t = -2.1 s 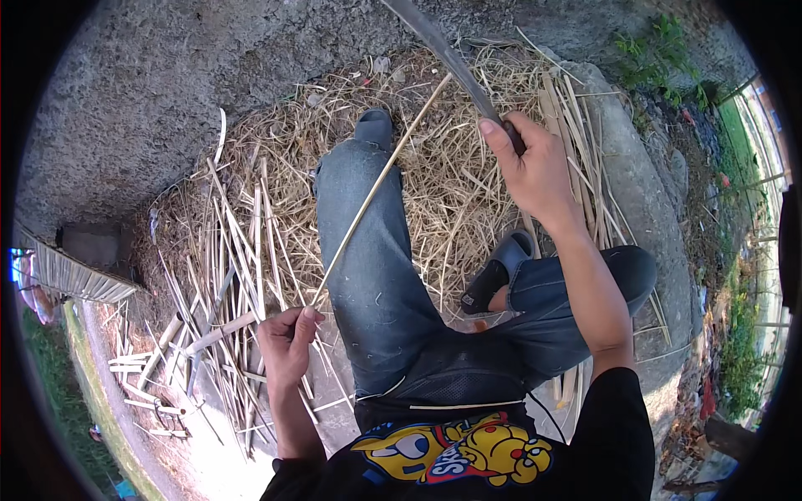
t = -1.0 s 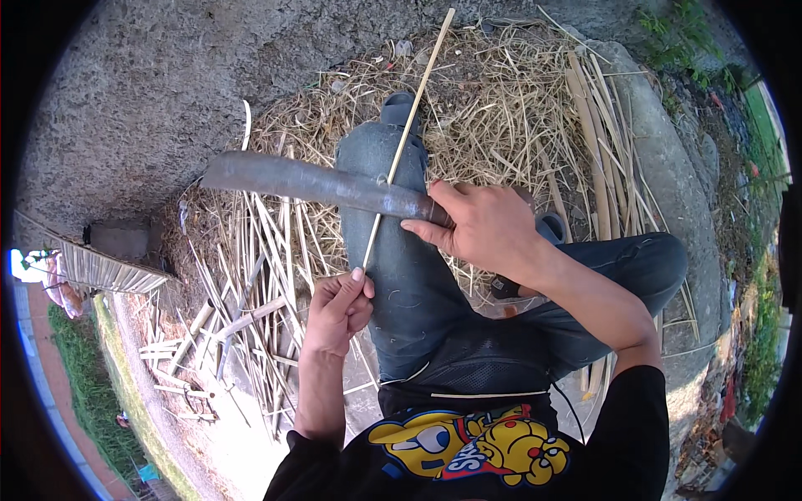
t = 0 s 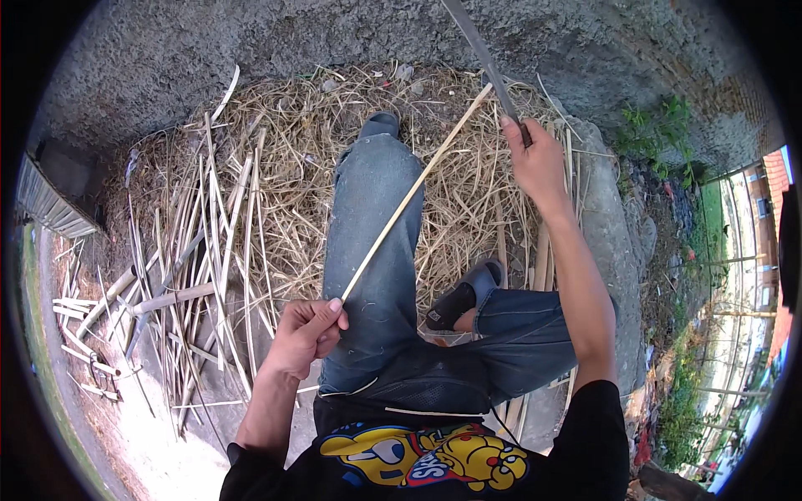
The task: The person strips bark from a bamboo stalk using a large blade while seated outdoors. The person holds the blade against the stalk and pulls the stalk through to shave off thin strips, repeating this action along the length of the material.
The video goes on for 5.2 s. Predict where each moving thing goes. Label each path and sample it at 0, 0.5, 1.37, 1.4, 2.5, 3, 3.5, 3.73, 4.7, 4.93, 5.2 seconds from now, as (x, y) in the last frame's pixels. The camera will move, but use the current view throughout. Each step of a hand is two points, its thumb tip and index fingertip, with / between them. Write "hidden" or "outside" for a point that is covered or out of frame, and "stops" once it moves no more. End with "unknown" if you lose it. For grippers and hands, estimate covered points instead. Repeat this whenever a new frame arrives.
machete with wooden handle: (489, 65) (353, 161) (317, 227) (317, 240) (527, 77) (615, 76) (626, 94) (601, 98) (516, 98) (504, 109) (499, 109)
thin bamboo stick: (411, 193) (409, 162) (410, 158) (409, 158) (368, 159) hidden (553, 35) (547, 41) (435, 22) (436, 29) (440, 30)
left hand: (333, 297)/(339, 327) (341, 271)/(349, 281) (348, 260)/(348, 263) (345, 262)/(346, 265) (284, 282)/(284, 281) outside (567, 111)/(560, 115) (567, 59)/(557, 69) outside/(470, 3) (476, 27)/(469, 30) (479, 26)/(469, 29)
right hand: (495, 124)/(511, 143) (418, 225)/(444, 215) (386, 273)/(414, 243) (388, 268)/(417, 238) (532, 128)/(535, 150) (523, 148)/(535, 161) (537, 193)/(563, 195) (518, 204)/(545, 194) (478, 204)/(499, 186) (474, 207)/(492, 190) (474, 207)/(491, 190)

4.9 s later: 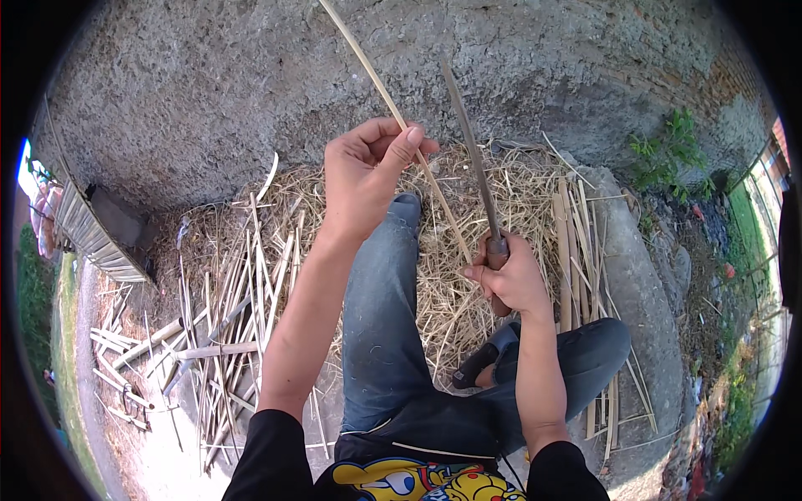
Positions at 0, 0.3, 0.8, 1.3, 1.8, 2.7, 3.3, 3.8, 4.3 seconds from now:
machete with wooden handle: (482, 179) (479, 180) (480, 181) (473, 176) (456, 167) (351, 267) (487, 153) (347, 308) (351, 307)
thin bamboo stick: (405, 129) (408, 128) (397, 139) (387, 162) (354, 224) (415, 230) (403, 246) (417, 236) (416, 232)
left hand: (417, 127)/(420, 127) (421, 125)/(422, 126) (413, 139)/(409, 142) (411, 173)/(400, 181) (365, 224)/(350, 206) (346, 304)/(346, 290) (325, 325)/(325, 316) (350, 314)/(354, 318) (353, 317)/(362, 328)
right hand: (467, 267)/(482, 251) (467, 267)/(481, 251) (466, 265)/(481, 252) (450, 267)/(465, 249) (467, 255)/(479, 244) (391, 307)/(429, 298) (491, 199)/(513, 224) (382, 331)/(414, 317) (399, 333)/(432, 315)

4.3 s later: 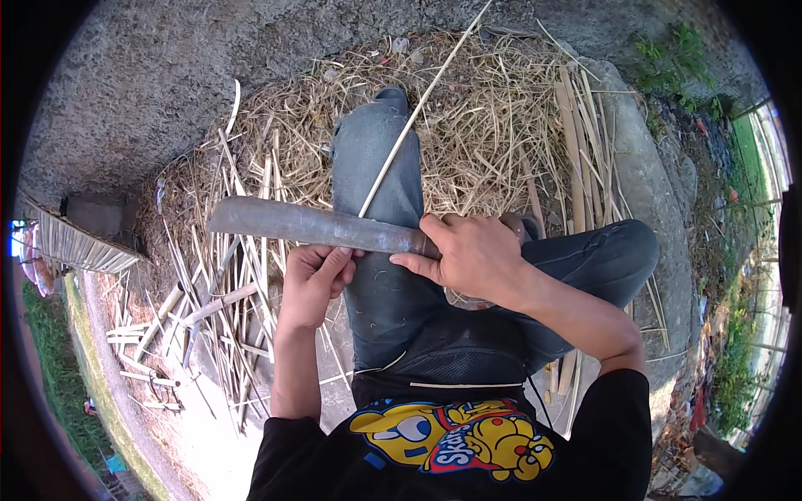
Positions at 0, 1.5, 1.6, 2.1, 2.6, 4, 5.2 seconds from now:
machete with wooden handle: (341, 229) (353, 141) (365, 114) (475, 2) (415, 46) (343, 164) (354, 140)
thin bamboo stick: (409, 125) (399, 138) (400, 133) (390, 140) (138, 199) (444, 174) (414, 124)
left hand: (346, 241)/(359, 251) (351, 256)/(360, 273) (354, 255)/(362, 272) (338, 268)/(348, 283) (220, 205)/(236, 181) (346, 248)/(350, 252) (361, 238)/(371, 235)
right hand: (403, 252)/(441, 225) (406, 199)/(448, 186) (415, 180)/(455, 173) (498, 53)/(519, 85) (381, 206)/(396, 154) (431, 217)/(452, 194) (408, 201)/(453, 186)

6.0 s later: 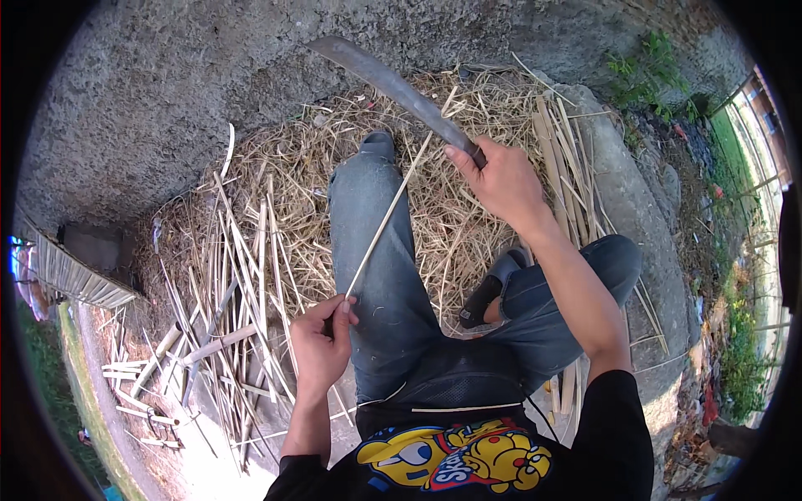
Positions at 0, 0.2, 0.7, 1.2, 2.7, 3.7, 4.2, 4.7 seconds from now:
machete with wooden handle: (416, 103) (359, 189) (476, 72) (351, 211) (450, 74) (517, 175) (523, 173) (512, 155)
thin bamboo stick: (400, 192) (400, 182) (382, 202) (387, 176) (376, 201) hidden hidden (182, 280)
left hand: (338, 300)/(347, 295) (338, 299)/(347, 297) (325, 313)/(335, 315) (340, 287)/(353, 293) (334, 315)/(347, 319) unknown
right hand: (441, 159)/(473, 167) (416, 209)/(449, 195) (500, 126)/(514, 157) (405, 255)/(435, 240) (468, 127)/(493, 146) (505, 200)/(514, 221) stops

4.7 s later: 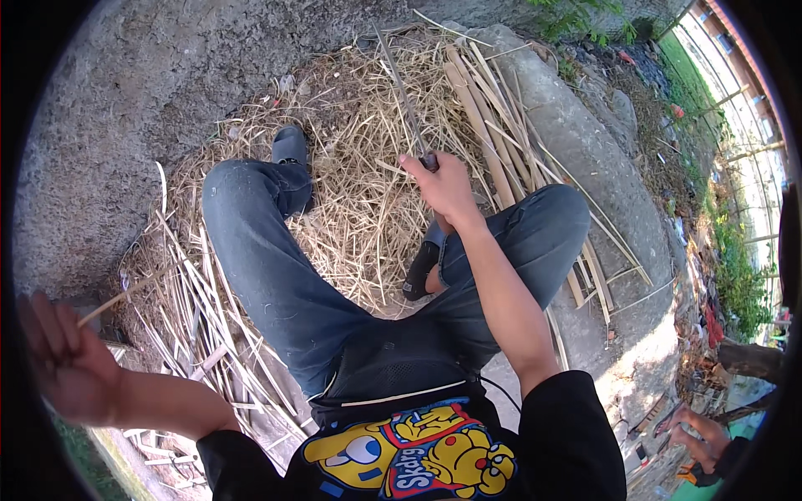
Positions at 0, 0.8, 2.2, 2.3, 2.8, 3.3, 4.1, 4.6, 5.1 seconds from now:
machete with wooden handle: (409, 110) (418, 109) hidden hidden (550, 152) (547, 152) outside hidden outside
long flat bamboo strip: hidden hidden hidden hidden hidden hidden (672, 1) hidden (141, 75)
right hand: (405, 157)/(425, 178) (413, 144)/(425, 156) (550, 224)/(564, 220) (551, 223)/(564, 219) (555, 189)/(558, 182) (568, 186)/(569, 184) unknown

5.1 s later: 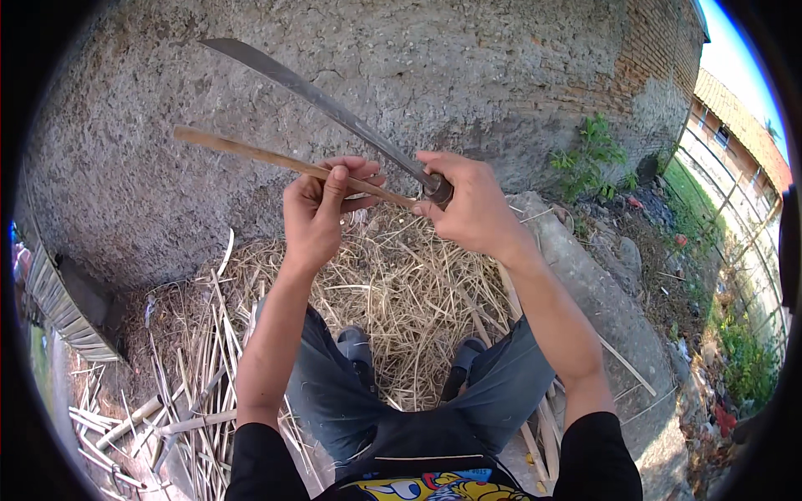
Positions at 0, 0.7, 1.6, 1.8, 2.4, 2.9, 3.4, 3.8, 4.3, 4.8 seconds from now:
machete with wooden handle: (357, 127) (460, 250) (399, 246) (350, 293) (363, 240) (377, 241) (419, 213) (484, 175) (398, 222) (329, 314)
long flat bamboo strip: (351, 183) (355, 302) (381, 283) (364, 288) (373, 321) (380, 328) (394, 327) (404, 348) (368, 310) (366, 299)
left hand: (335, 160)/(359, 158) (290, 338)/(304, 321) (352, 340)/(360, 342) (344, 335)/(358, 341) (350, 377)/(356, 389) (353, 389)/(356, 401) (344, 412)/(347, 422) (322, 447)/(323, 457) (335, 372)/(339, 381) (348, 360)/(357, 366)
right hand: (424, 207)/(431, 180) (409, 267)/(423, 270) (395, 307)/(411, 308) (378, 336)/(405, 334) (385, 293)/(411, 297) (402, 274)/(426, 278) (437, 238)/(461, 249) (492, 198)/(510, 217) (430, 267)/(440, 283) (374, 335)/(398, 319)

